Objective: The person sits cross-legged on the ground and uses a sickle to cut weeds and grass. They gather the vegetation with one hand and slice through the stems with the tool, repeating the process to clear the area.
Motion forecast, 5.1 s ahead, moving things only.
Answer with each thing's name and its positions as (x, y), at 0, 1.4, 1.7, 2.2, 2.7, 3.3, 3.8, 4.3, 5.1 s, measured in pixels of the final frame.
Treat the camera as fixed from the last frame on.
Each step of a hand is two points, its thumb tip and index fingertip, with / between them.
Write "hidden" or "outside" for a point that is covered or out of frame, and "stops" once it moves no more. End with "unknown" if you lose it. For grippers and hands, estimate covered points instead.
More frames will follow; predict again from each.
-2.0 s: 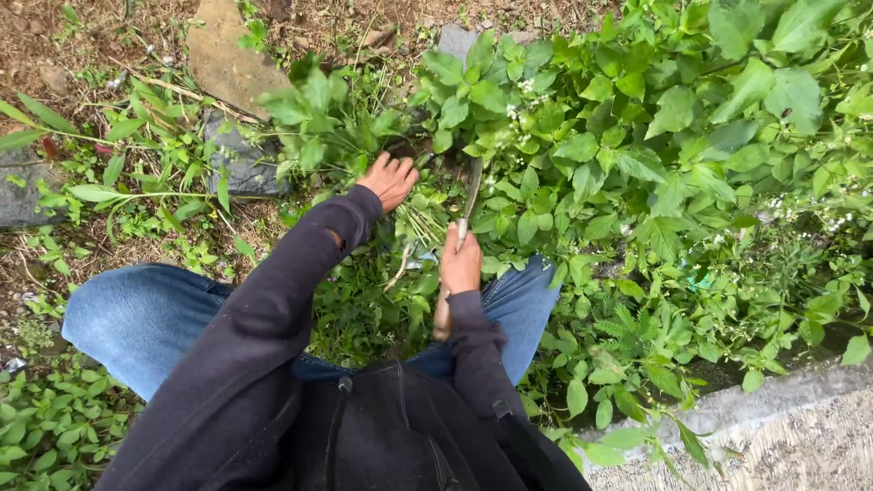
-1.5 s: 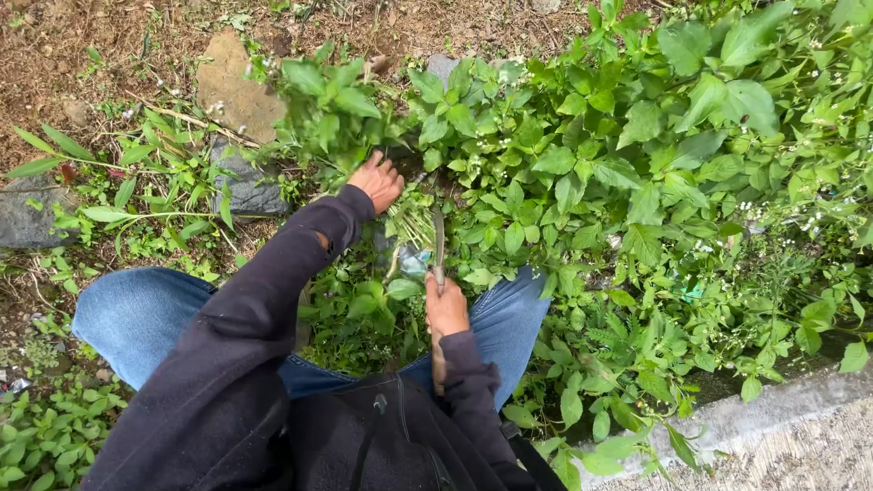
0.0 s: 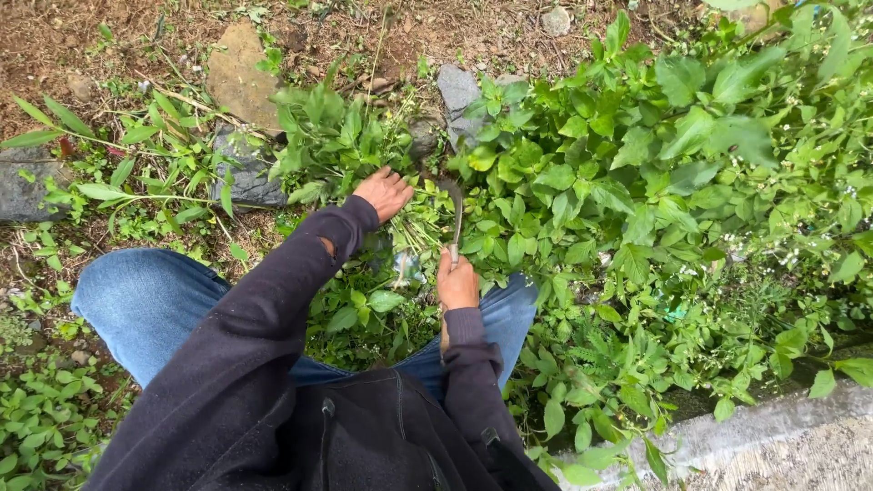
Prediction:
sickle with wooden handle: (454, 250) (493, 264) (472, 258) (461, 290) (533, 260) (498, 209) (512, 214) (510, 211) (502, 291)
bunch of leafy green weeds: (352, 157) (414, 157) (417, 150) (360, 118) (424, 138) (437, 112) (430, 125) (412, 112) (354, 102)
left hand: (401, 196)/(399, 195) (465, 196)/(475, 179) (446, 200)/(446, 198) (417, 170)/(418, 171) (474, 200)/(473, 199) (488, 159)/(488, 157) (497, 153)/(493, 153) (464, 151)/(468, 148) (424, 150)/(428, 149)
right hand: (438, 251)/(440, 268) (485, 262)/(478, 279) (465, 260)/(454, 277) (454, 283)/(445, 304) (523, 250)/(505, 267) (485, 203)/(482, 233) (506, 206)/(495, 232) (501, 211)/(496, 232) (494, 288)/(491, 307)

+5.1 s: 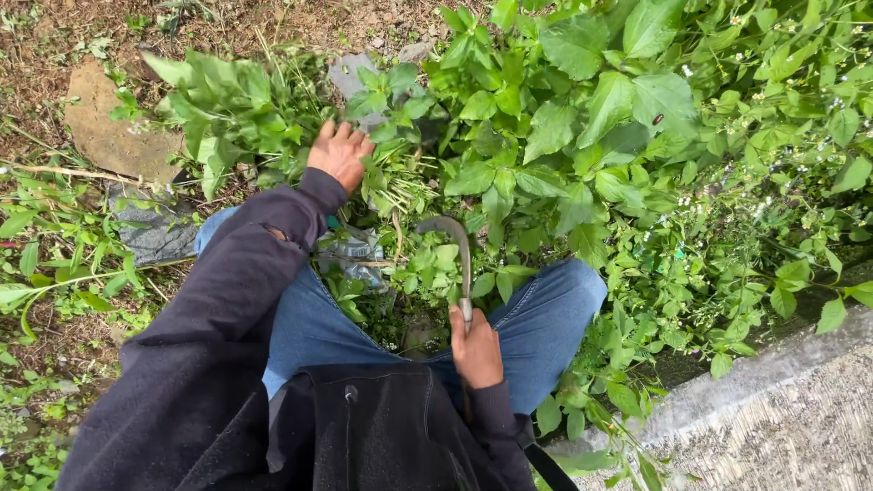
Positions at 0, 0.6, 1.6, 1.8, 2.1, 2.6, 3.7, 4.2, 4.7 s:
sickle with wooden handle: (467, 303) (515, 239) (465, 215) (468, 209) (489, 223) (516, 241) (561, 274) (615, 280) (676, 231)
bunch of leafy green weeds: (266, 125) (376, 166) (376, 152) (376, 144) (354, 160) (358, 178) (385, 204) (446, 249) (472, 236)
left hand: (360, 158)/(364, 156) (448, 223)/(469, 212) (435, 184)/(440, 172) (436, 183)/(437, 176) (422, 185)/(419, 189) (433, 211)/(431, 213) (453, 231)/(450, 234) (510, 265)/(515, 258) (527, 254)/(529, 250)
right hand: (455, 305)/(459, 320) (497, 241)/(500, 253) (454, 228)/(475, 242) (452, 222)/(475, 238) (479, 232)/(483, 246) (511, 259)/(516, 277) (552, 277)/(549, 298) (599, 273)/(592, 297) (669, 238)/(655, 261)

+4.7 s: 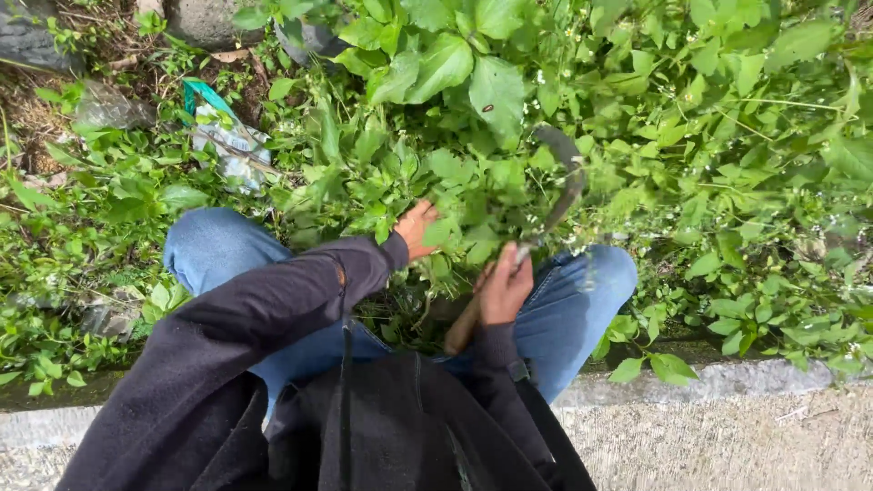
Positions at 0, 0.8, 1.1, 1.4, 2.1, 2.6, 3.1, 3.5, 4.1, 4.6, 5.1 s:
sickle with wooden handle: (522, 251) (469, 234) (479, 227) (473, 224) (498, 243) (486, 228) (499, 198) (452, 203) (458, 210) (453, 187) (430, 199)
bunch of leafy green weeds: (368, 184) (363, 173) (372, 176) (372, 166) (363, 137) (339, 133) (353, 148) (345, 134) (327, 142) (320, 154) (314, 149)
left hand: (412, 225)/(417, 222) (425, 205)/(434, 191) (440, 202)/(439, 198) (422, 161)/(433, 163) (431, 172)/(433, 172) (406, 159)/(411, 151) (420, 176)/(426, 166) (414, 159)/(423, 139) (397, 169)/(401, 158) (383, 186)/(383, 173) (376, 192)/(381, 153)
right hand: (512, 254)/(495, 270) (461, 237)/(464, 255) (471, 229)/(480, 234) (464, 226)/(479, 230) (487, 258)/(482, 280) (481, 233)/(468, 251) (485, 199)/(472, 214) (445, 210)/(445, 227) (446, 220)/(445, 245) (447, 191)/(442, 210) (424, 209)/(433, 220)

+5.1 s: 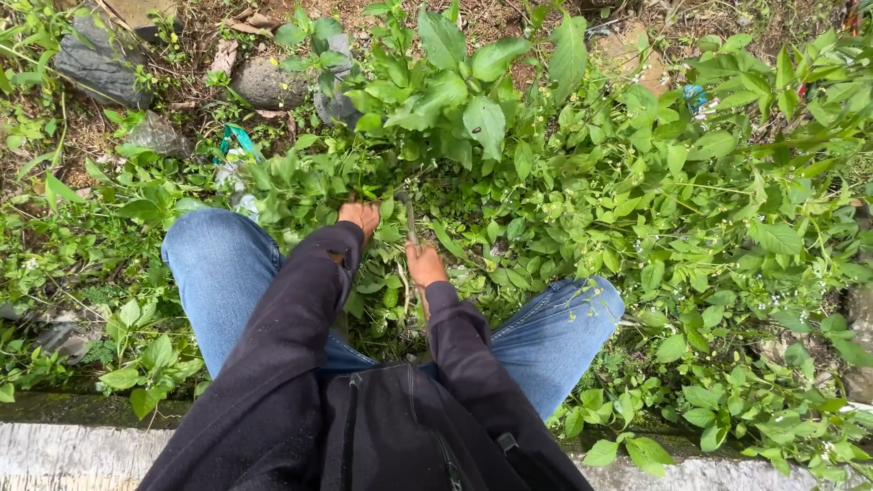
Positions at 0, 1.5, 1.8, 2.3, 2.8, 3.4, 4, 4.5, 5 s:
sickle with wooden handle: (413, 239) (432, 229) (409, 223) (450, 238) (448, 210) (414, 220) (432, 219) (399, 258) (412, 229)
bunch of leafy green weeds: (316, 191) (307, 212) (301, 196) (289, 177) (334, 184) (303, 170) (310, 180) (278, 208) (284, 234)
left hand: (365, 237)/(375, 203) (355, 239)/(365, 217) (352, 233)/(367, 211) (339, 221)/(349, 187) (400, 215)/(398, 212) (365, 216)/(382, 169) (374, 201)/(380, 191) (344, 231)/(346, 226) (349, 243)/(346, 240)
right hand: (407, 245)/(413, 260) (418, 231)/(410, 251) (400, 230)/(401, 247) (436, 236)/(430, 252) (435, 216)/(433, 224) (407, 228)/(417, 243) (421, 228)/(426, 241) (385, 263)/(394, 278) (398, 242)/(396, 256)

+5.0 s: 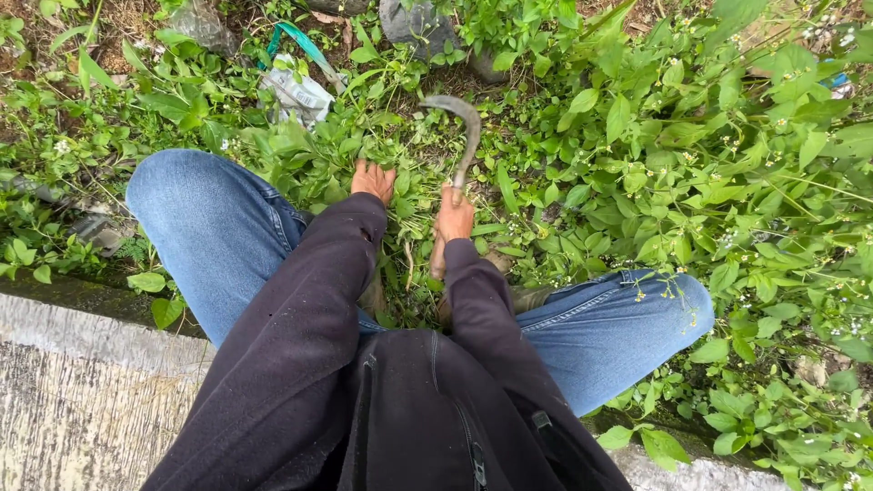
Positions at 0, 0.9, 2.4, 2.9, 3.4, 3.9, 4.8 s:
sickle with wooden handle: (460, 179) (441, 174) (457, 169) (434, 209) (447, 168) (451, 172) (459, 160)
bunch of leafy green weeds: (321, 161) (313, 163) (310, 135) (310, 161) (291, 111) (304, 90) (310, 117)
left hand: (387, 182)/(384, 178) (382, 178)/(387, 168) (378, 177)/(387, 145) (377, 188)/(386, 170) (369, 143)/(380, 110) (387, 132)/(381, 59) (390, 146)/(397, 136)
right hand: (442, 190)/(437, 205) (429, 181)/(427, 199) (442, 192)/(451, 198) (422, 220)/(430, 226) (433, 180)/(441, 189) (438, 184)/(444, 189) (447, 167)/(448, 183)

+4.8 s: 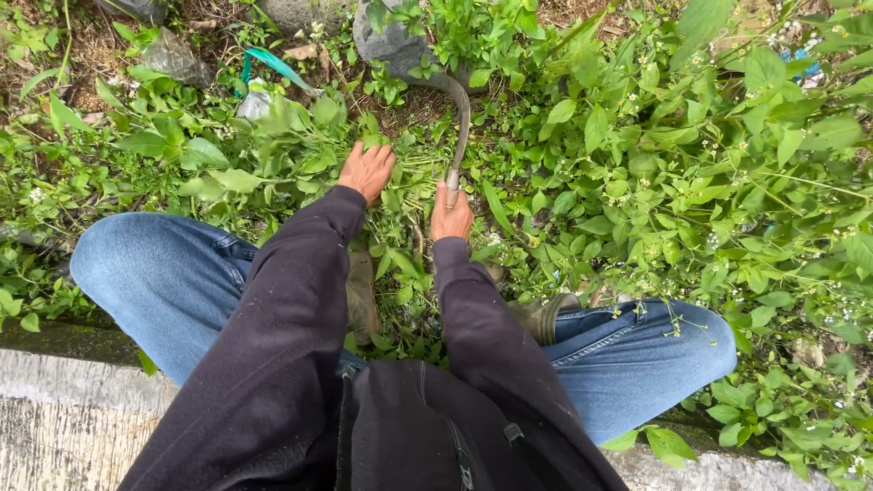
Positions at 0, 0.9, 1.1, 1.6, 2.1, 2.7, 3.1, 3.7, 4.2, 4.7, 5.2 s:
sickle with wooden handle: (453, 179) (440, 183) (421, 161) (436, 194) (473, 200) (471, 242) (468, 215) (454, 241) (468, 229) (507, 230) (480, 234)
bunch of leafy green weeds: (300, 147) (293, 130) (293, 130) (304, 159) (306, 189) (366, 182) (355, 174) (355, 189) stops
left hand: (383, 169)/(389, 158) (377, 149)/(362, 107) (371, 153)/(366, 124) (377, 175)/(380, 166) (378, 205)/(382, 194) (425, 201)/(429, 190) (423, 200)/(428, 190) (421, 200)/(428, 187) (419, 203)/(423, 194) (425, 206)/(431, 196) (429, 205)/(431, 198)
right hand: (441, 187)/(444, 202) (429, 186)/(436, 199) (412, 173)/(428, 183) (424, 202)/(435, 212) (461, 212)/(468, 217) (456, 237)/(459, 253) (456, 224)/(456, 235) (444, 232)/(444, 246) (459, 236)/(453, 250) (490, 226)/(477, 239) (466, 237)/(465, 254)

